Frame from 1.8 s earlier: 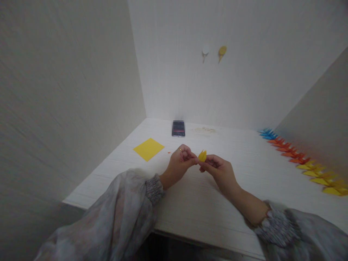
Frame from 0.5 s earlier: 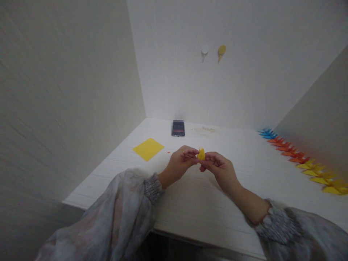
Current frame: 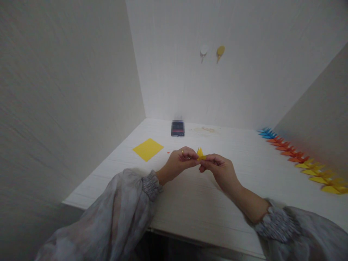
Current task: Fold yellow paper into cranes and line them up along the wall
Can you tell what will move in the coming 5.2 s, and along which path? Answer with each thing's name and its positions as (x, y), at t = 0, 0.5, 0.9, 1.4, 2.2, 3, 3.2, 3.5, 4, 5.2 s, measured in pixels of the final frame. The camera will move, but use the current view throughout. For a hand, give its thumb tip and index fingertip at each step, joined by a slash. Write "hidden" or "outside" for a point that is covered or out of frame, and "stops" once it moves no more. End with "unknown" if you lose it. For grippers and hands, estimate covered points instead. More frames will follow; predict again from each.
yellow paper crane: (200, 154) (200, 157) (201, 159) (200, 158) (200, 159) (198, 164) (198, 166) (199, 165) stops
left hand: (200, 163)/(198, 160) (199, 162)/(198, 159) (198, 162)/(198, 160) (199, 162)/(193, 154) (200, 162)/(191, 153) (202, 165)/(195, 159) (202, 164)/(198, 162) (202, 163)/(200, 163) (202, 164)/(199, 163) (202, 166)/(198, 164)
right hand: (202, 162)/(202, 161) (204, 162)/(202, 160) (206, 162)/(203, 161) (202, 163)/(203, 160) (201, 162)/(211, 154) (202, 163)/(200, 160) (203, 162)/(201, 161) (203, 162)/(203, 162) (206, 162)/(205, 161) (203, 166)/(201, 164)

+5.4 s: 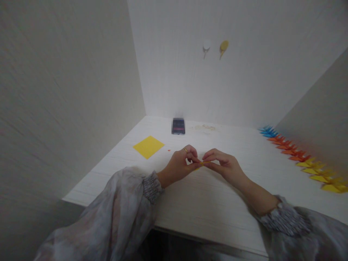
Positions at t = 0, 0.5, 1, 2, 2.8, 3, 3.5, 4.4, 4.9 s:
yellow paper crane: (201, 164) (202, 167) (198, 168) (197, 161) (200, 163) (198, 161) (199, 161) (202, 152) (202, 154)
left hand: (203, 165)/(198, 160) (202, 167)/(198, 160) (202, 166)/(198, 163) (200, 159)/(189, 151) (204, 164)/(191, 154) (202, 162)/(189, 153) (202, 161)/(189, 152) (202, 161)/(200, 158) (200, 157)/(198, 157)
right hand: (206, 165)/(204, 164) (208, 162)/(208, 166) (203, 165)/(203, 164) (202, 160)/(203, 159) (209, 155)/(207, 162) (205, 157)/(204, 161) (199, 164)/(201, 168) (201, 157)/(201, 162) (203, 159)/(207, 156)

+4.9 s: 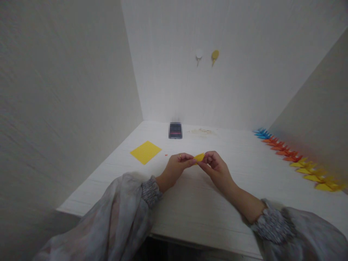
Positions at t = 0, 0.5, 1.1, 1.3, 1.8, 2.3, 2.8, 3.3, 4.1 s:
left hand: (197, 160)/(196, 160) (200, 164)/(192, 155) (199, 167)/(194, 158) (200, 168)/(195, 159) (199, 167)/(196, 162) (199, 167)/(196, 163) (199, 165)/(197, 162) (199, 166)/(197, 164) (198, 164)/(189, 155)
right hand: (200, 162)/(204, 159) (201, 161)/(201, 157) (199, 163)/(200, 160) (201, 163)/(201, 160) (202, 167)/(201, 162) (202, 168)/(201, 166) (202, 166)/(202, 164) (203, 167)/(201, 167) (199, 164)/(199, 163)

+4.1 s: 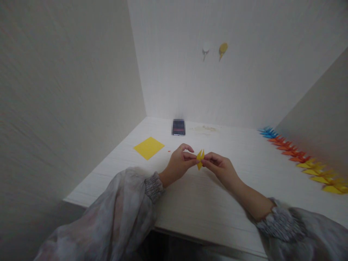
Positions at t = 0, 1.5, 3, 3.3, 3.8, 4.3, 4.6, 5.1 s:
left hand: (201, 161)/(192, 152) (202, 162)/(190, 152) (201, 159)/(198, 155) (201, 158)/(198, 156) (203, 161)/(200, 159) stops

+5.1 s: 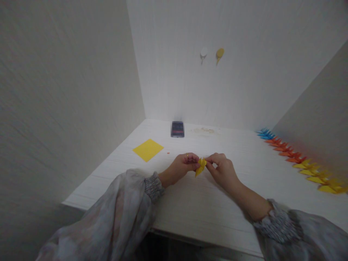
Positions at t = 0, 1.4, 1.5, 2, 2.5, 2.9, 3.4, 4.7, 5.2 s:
yellow paper crane: (201, 167) (197, 158) (197, 158) (196, 159) (200, 167) (201, 169) (200, 171) (199, 170) (199, 168)
left hand: (203, 166)/(199, 163) (198, 158)/(193, 157) (198, 158)/(193, 157) (198, 158)/(193, 156) (202, 166)/(200, 165) (203, 168)/(201, 167) (203, 169)/(202, 168) (204, 168)/(204, 168) (203, 165)/(202, 165)
right hand: (205, 161)/(203, 164) (197, 168)/(196, 171) (197, 168)/(197, 171) (201, 172)/(199, 174) (206, 162)/(202, 162) (207, 162)/(204, 165) (208, 165)/(206, 165) (209, 168)/(205, 167) (207, 165)/(204, 165)

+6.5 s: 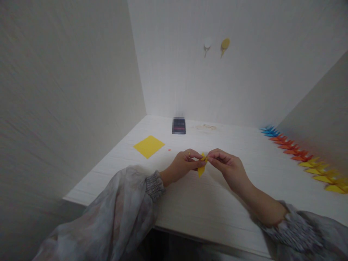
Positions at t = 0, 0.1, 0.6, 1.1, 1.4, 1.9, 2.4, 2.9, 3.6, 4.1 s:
yellow paper crane: (202, 165) (202, 165) (201, 163) (204, 167) (204, 163) (203, 163) (204, 168) (206, 161) (208, 162) (209, 162)
left hand: (206, 163)/(202, 159) (206, 163)/(201, 159) (205, 162)/(201, 159) (207, 165)/(203, 161) (206, 163)/(201, 159) (206, 164)/(202, 159) (206, 167)/(204, 163) (207, 167)/(201, 168) (207, 166)/(204, 170) (208, 170)/(203, 171)

